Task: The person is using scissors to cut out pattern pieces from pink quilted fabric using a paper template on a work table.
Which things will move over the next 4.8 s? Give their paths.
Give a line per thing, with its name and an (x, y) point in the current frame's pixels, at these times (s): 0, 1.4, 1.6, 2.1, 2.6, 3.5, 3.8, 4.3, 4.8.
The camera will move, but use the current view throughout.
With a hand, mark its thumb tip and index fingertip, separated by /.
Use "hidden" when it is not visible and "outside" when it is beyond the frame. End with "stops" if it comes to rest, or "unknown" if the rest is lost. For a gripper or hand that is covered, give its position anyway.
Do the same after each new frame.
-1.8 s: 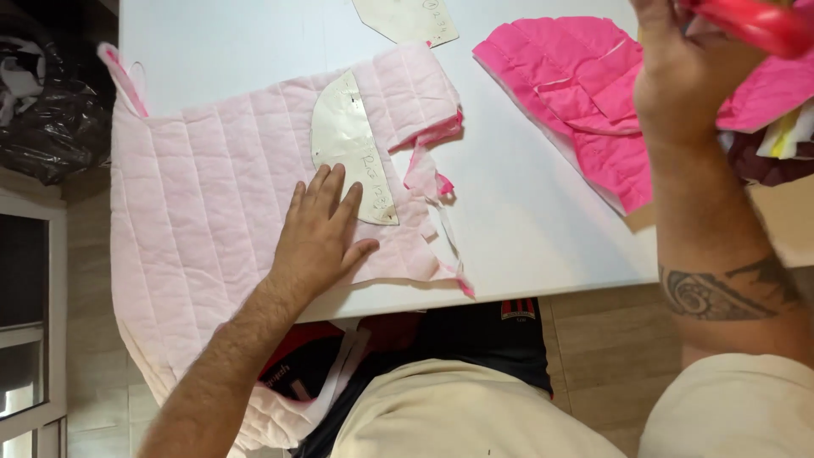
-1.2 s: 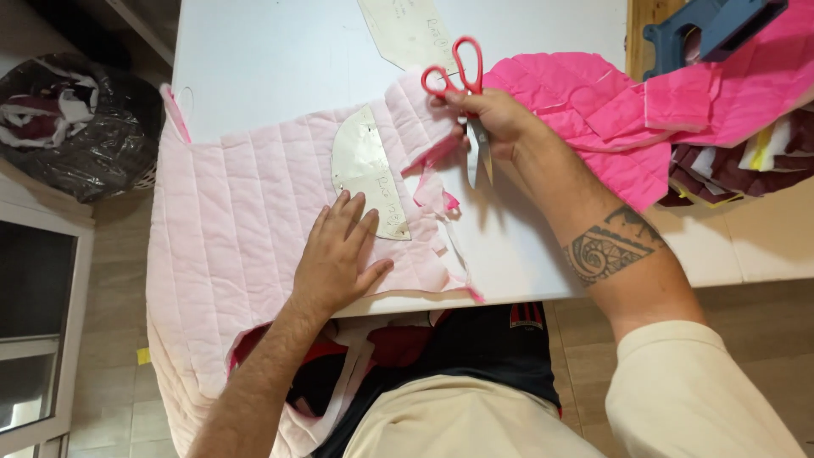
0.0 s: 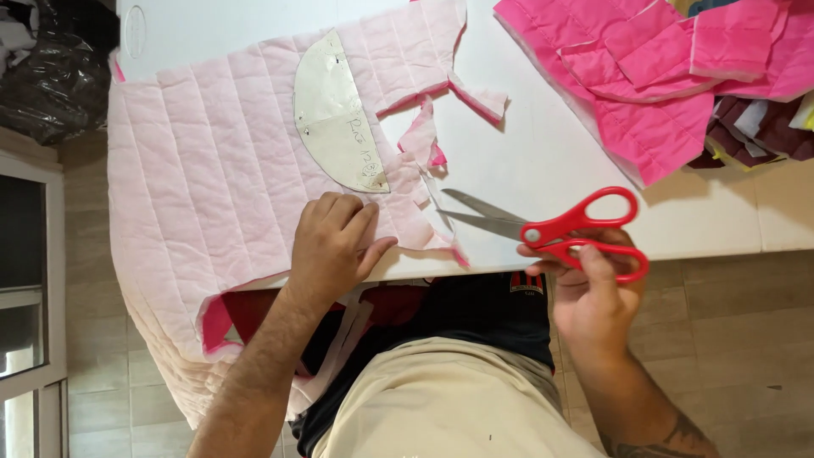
red-handled scissors: (549, 235) (401, 282) (466, 299) (450, 306) (434, 279) (423, 256) (422, 255) (417, 231) (418, 232)
large pale pink quilted fabric: (235, 172) (235, 172) (227, 185) (228, 189) (228, 185) (218, 189) stops
half-moon paper template: (334, 117) (334, 117) (338, 121) (339, 132) (341, 140) stops
left hand: (393, 238)/(373, 209) (394, 252)/(401, 226) (401, 251)/(392, 226) (400, 239)/(400, 233) (396, 232)/(402, 229) (380, 221)/(388, 206) stops
right hand: (583, 247)/(579, 231) (400, 341)/(399, 279) (460, 367)/(449, 305) (447, 343)/(442, 333) (429, 318)/(427, 307) (419, 293)/(418, 295) (420, 288)/(420, 291) (412, 266)/(414, 271) (413, 265)/(419, 273)

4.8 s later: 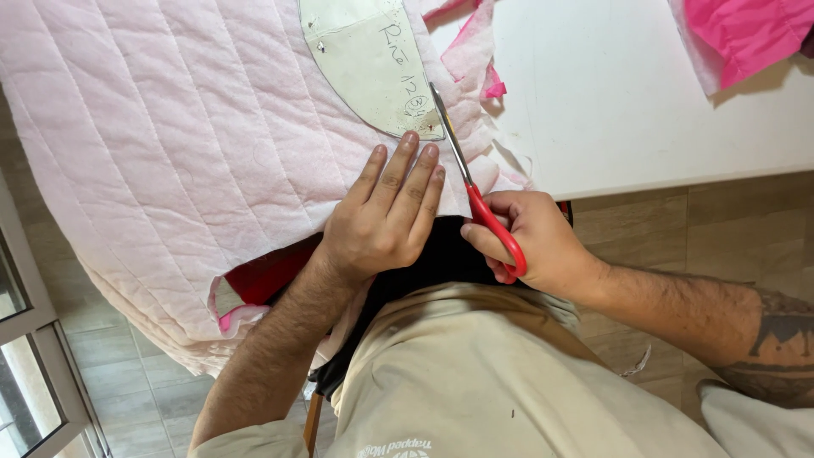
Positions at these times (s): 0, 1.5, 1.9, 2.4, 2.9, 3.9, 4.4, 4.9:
red-handled scissors: (473, 191) (445, 101) (446, 94) (434, 60) (417, 7) outside outside outside
large pale pink quilted fabric: (203, 140) (160, 82) (160, 81) (148, 76) (150, 70) (165, 69) stops
half-moon paper template: (370, 61) (343, 4) outside outside stops
left hand: (432, 196)/(446, 169) (410, 196)/(442, 167) (410, 195)/(444, 165) (407, 197)/(442, 167) (406, 194)/(439, 167) (423, 185)/(435, 168) stops
right hand: (467, 234)/(472, 241) (432, 152)/(448, 172) (434, 145)/(454, 165) (421, 111)/(440, 131) (404, 62)/(420, 76) (392, 11)/(426, 39) (400, 15)/(427, 46) (383, 4)/(411, 32)

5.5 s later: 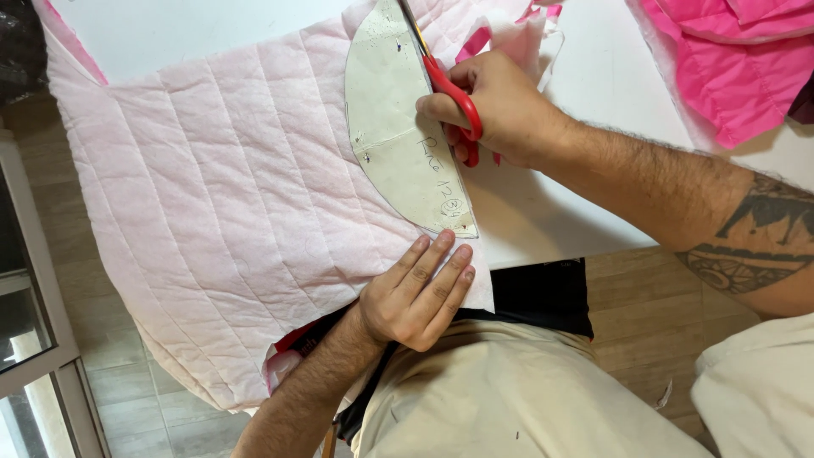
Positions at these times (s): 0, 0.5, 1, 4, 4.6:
red-handled scissors: (432, 67) (610, 33) (551, 29) (658, 149) (658, 149)
large pale pink quilted fabric: (254, 204) (255, 209) (263, 240) (240, 210) (240, 210)
half-moon paper template: (398, 130) (402, 132) (389, 162) stops
left hand: (460, 286)/(471, 270) (463, 284)/(472, 270) (467, 287)/(476, 274) (498, 312)/(475, 265) (504, 315)/(479, 269)
right hand: (420, 105)/(448, 130) (554, 39)/(557, 38) (576, 37)/(567, 22) unknown

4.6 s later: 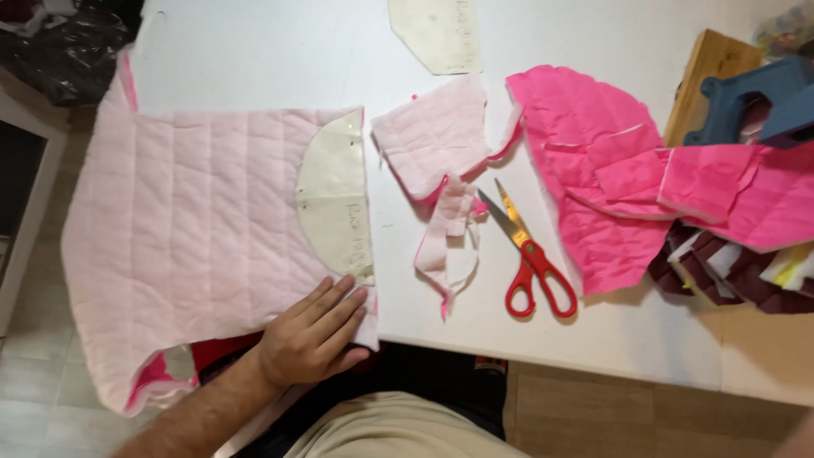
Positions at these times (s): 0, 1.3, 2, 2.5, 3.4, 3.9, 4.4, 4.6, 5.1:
red-handled scissors: (529, 252) (529, 252) (529, 252) (529, 252) (536, 232) (547, 251) (431, 334) (403, 303) (479, 274)
small pale pink quilted fabric piece: (435, 134) (435, 134) (432, 158) (436, 233) (408, 194) (362, 138) (353, 145) (360, 150) (347, 143)
ragged pink fabric scrap: (448, 242) (448, 242) (448, 242) (472, 292) (473, 235) stops
small paper template: hidden (409, 123) (434, 122) (412, 188) (385, 204) (335, 161) (323, 152) (320, 152) (306, 141)
left hand: (373, 355)/(364, 309) (335, 133)/(341, 123) (325, 132)/(329, 135) (341, 149)/(345, 134) (372, 206)/(388, 161) (322, 165)/(303, 114) (307, 157)/(292, 98) (307, 157)/(295, 100) (291, 146)/(279, 87)
right hand: (781, 307)/(800, 291) (420, 108)/(419, 109) (425, 132)/(474, 84) (418, 208)/(377, 134) (539, 250)/(545, 232) (546, 294)/(571, 251) (455, 393)/(417, 341) (404, 331)/(392, 331) (456, 314)/(473, 281)

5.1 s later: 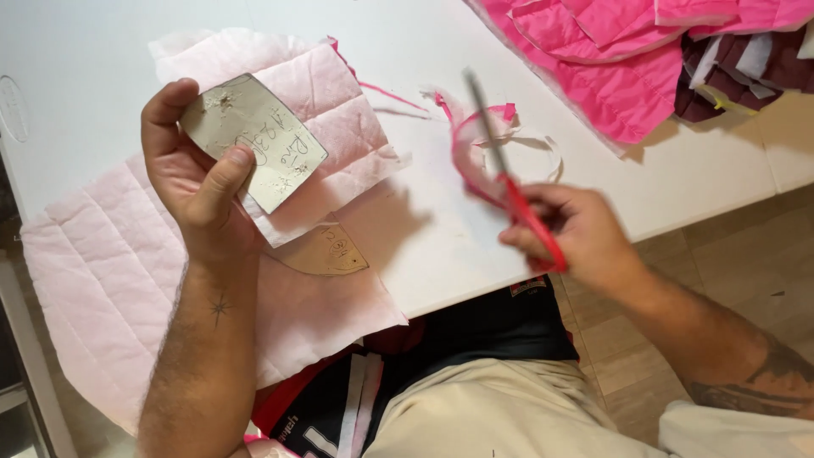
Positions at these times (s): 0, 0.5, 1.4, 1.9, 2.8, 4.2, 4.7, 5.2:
red-handled scissors: (511, 193) (521, 163) (414, 146) (533, 88) stops
small pale pink quilted fabric piece: (299, 121) (258, 130) (301, 159) (192, 86) (340, 120) (439, 175) stops
ragged pink fabric scrap: (490, 150) (403, 128) (403, 128) (403, 128) (578, 288) hidden hidden hidden
small paper template: (254, 140) (198, 157) (245, 180) (131, 105) (343, 160) (402, 185) (412, 186) (421, 194)
left hand: (242, 155)/(187, 90) (176, 166)/(126, 88) (229, 179)/(188, 115) (126, 126)/(50, 79) (329, 164)/(297, 113) (377, 179)/(366, 121) (371, 171)/(374, 134) (386, 177)/(378, 141)
right hand: (501, 244)/(500, 202) (521, 228)/(507, 182) (415, 205)/(411, 181) (562, 129)/(571, 118) (580, 299)/(594, 305) unknown

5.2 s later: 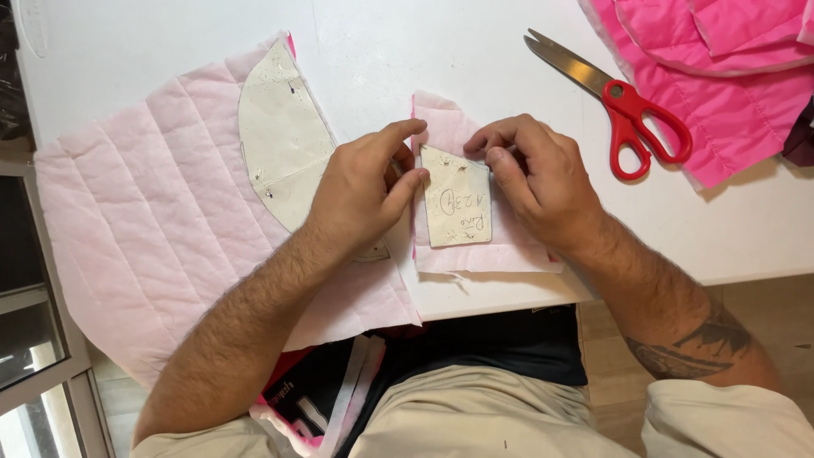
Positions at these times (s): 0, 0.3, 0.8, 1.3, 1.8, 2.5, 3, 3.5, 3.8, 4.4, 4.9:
small pale pink quilted fabric piece: (477, 191) (489, 196) (492, 199) (489, 199) (482, 183) (476, 186) (476, 186) (475, 181) (471, 178) stops
small paper template: (457, 197) (463, 200) (465, 199) (462, 201) (453, 190) (449, 197) (445, 194) (445, 195) (443, 187) (444, 188) (446, 193)
left hand: (421, 170)/(421, 128) (420, 214)/(426, 136) (406, 237)/(439, 144) (414, 238)/(434, 168) (451, 245)/(435, 187) (437, 246)/(437, 193) (426, 169)/(402, 153) (430, 149)/(422, 142) (429, 158)/(413, 118) (434, 157)/(414, 117) (442, 162)/(424, 128)
right hand: (495, 142)/(488, 152) (528, 146)/(522, 159) (515, 160)/(512, 172) (510, 167)/(505, 177) (515, 149)/(509, 152) (506, 146)/(502, 150) (475, 169)/(475, 177) (477, 168)/(471, 176) (493, 160)/(488, 171) (479, 154)/(479, 163) (469, 157)/(470, 161)

